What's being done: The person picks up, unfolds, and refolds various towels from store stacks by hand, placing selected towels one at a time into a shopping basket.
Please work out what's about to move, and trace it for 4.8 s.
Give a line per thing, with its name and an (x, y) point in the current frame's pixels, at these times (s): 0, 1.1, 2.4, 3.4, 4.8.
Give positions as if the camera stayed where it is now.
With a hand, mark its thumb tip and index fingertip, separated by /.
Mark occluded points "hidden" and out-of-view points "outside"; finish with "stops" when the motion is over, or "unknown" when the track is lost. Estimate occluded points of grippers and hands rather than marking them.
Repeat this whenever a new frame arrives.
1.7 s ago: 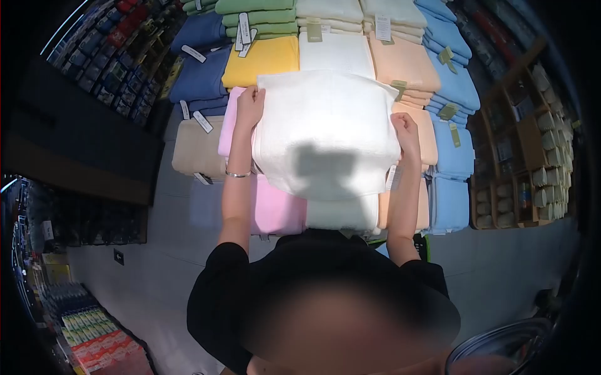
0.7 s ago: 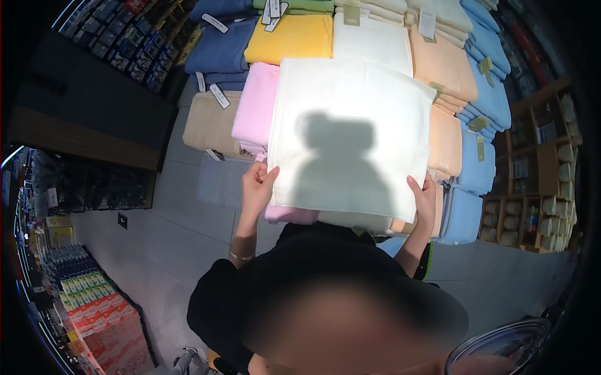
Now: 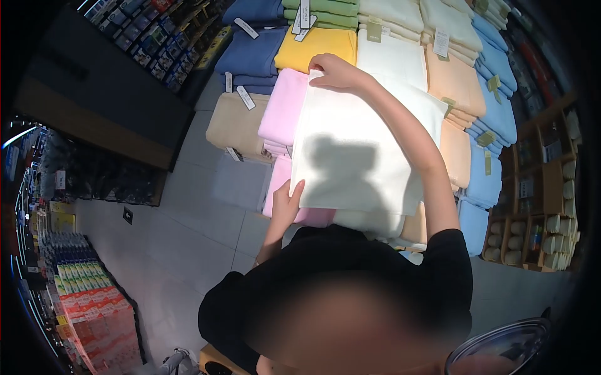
white towel: (362, 148) (388, 194) (377, 97) (376, 103) (382, 129)
left hand: (302, 182)/(301, 178) (233, 147)/(234, 128) (308, 105)/(310, 99) (319, 121)/(320, 101) (297, 86)/(311, 94)
right hand: (317, 80)/(314, 65) (533, 184)/(539, 192) (440, 141)/(440, 135) (433, 148)/(432, 130) (451, 150)/(456, 135)

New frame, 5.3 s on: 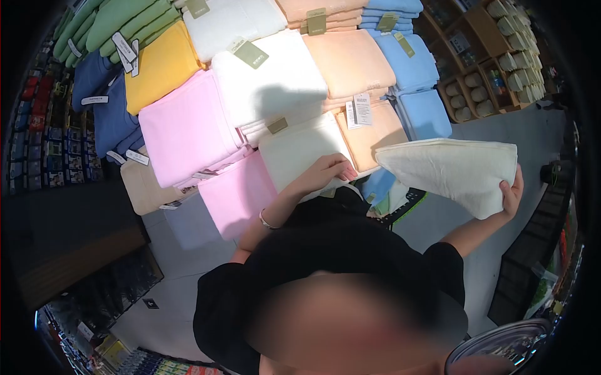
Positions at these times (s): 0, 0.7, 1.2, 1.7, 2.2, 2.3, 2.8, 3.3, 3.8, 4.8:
white towel: (460, 171) (416, 198) (425, 182) (400, 185) stops
yellow towel: (161, 67) (161, 67) (161, 67) (161, 67) (161, 67) (161, 67) (160, 66) (153, 63) (233, 60) (277, 120)
left hand: (346, 162)/(350, 171) (342, 157)/(347, 162) (342, 157)/(346, 161) (342, 157)/(345, 161) (342, 158)/(345, 161) (341, 160)/(344, 163) (336, 155)/(340, 159) (335, 155)/(341, 158) (234, 157)/(265, 125) (251, 165)/(273, 139)
right hand: (501, 179)/(502, 160) (425, 207)/(426, 204) (436, 200)/(438, 198) (437, 190)/(437, 189) (395, 39)/(392, 29) (316, 9)/outside (170, 75)/(155, 53) (167, 58)/(160, 51) (308, 33)/(276, 31) (289, 171)/(269, 144)

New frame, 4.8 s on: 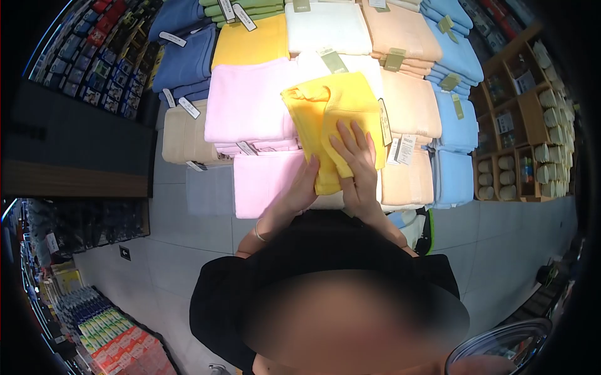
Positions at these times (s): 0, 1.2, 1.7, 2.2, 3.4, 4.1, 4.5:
yellow towel: (336, 127) (325, 130) (324, 134) (288, 123) (284, 169) (311, 174) (327, 173)
left hand: (307, 150)/(330, 139) (300, 150)/(275, 108) (305, 132)/(294, 126) (246, 111)/(205, 98) (157, 153)/(131, 131) (236, 156)/(227, 152) (233, 191)/(214, 179)
right hand: (342, 165)/(334, 137) (331, 172)/(313, 155) (335, 181)/(331, 158) (346, 136)/(344, 118) (433, 153)/(445, 155) (392, 172)/(405, 164) (464, 137)/(475, 142)

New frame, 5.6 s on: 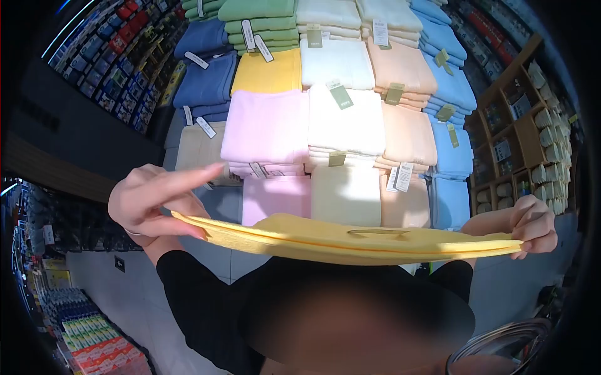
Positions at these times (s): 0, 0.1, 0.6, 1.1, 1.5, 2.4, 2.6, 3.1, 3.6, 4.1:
yellow towel: (347, 240) (349, 214) (367, 200) (346, 99) (349, 103) (350, 112) (351, 126) (348, 142) (341, 157) (344, 140)
left hand: (204, 227)/(209, 184) (210, 169)/(218, 154) (194, 169)/(196, 158) (282, 20)/(280, 8) (272, 144)/(269, 131) (287, 177)/(279, 181) (285, 197)/(285, 186) (284, 203)/(282, 192) (274, 189)/(275, 186) (290, 109)/(287, 104)
right hand: (510, 262)/(525, 251) (505, 215)/(522, 211) (536, 208)/(548, 212) (414, 38)/(414, 26) (407, 147)/(412, 132) (425, 164)/(434, 162) (435, 179)/(441, 172) (452, 193)/(458, 186) (452, 190)/(451, 188) (404, 121)/(406, 122)

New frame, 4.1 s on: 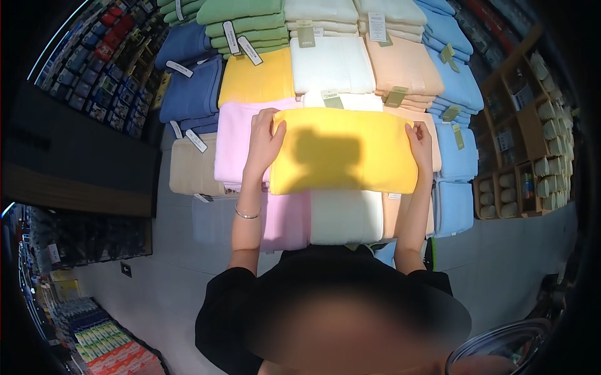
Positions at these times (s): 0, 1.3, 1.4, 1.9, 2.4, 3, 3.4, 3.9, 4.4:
yellow towel: (343, 150) (342, 149) (343, 150) (348, 152) (449, 228) (456, 274) (441, 260) (401, 261) (401, 261)
right hand: (407, 126)/(410, 127) (407, 129)/(407, 125) (407, 132)/(406, 128) (414, 152)/(411, 146) (500, 257)/(514, 232) (476, 278)/(481, 274) (431, 276)/(433, 275) (422, 278)/(422, 277) (451, 193)/(456, 188)

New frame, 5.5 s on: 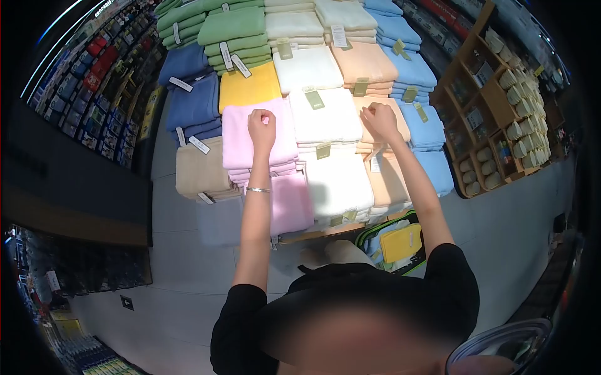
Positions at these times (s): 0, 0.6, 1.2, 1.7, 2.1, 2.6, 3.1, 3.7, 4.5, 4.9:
peach towel: (364, 63) (364, 56) (390, 49) (366, 176) (332, 184) (279, 143) (298, 146) (307, 149) (308, 124) (303, 124)
left hand: (270, 114)/(269, 116) (268, 113)/(267, 114) (269, 112)/(268, 113) (315, 156)/(341, 158) (309, 182)/(316, 173) (276, 163)/(266, 142) (307, 169)/(287, 146) (291, 171)/(286, 153) (250, 135)/(244, 126) (255, 159)/(259, 152)
right hand: (365, 114)/(370, 111) (358, 76)/(364, 64) (392, 67)/(396, 63) (395, 167)/(388, 151) (374, 165)/(369, 153) (351, 178)/(348, 142) (314, 186)/(319, 143) (349, 164)/(341, 147) (375, 107)/(375, 101) (305, 160)/(303, 142)

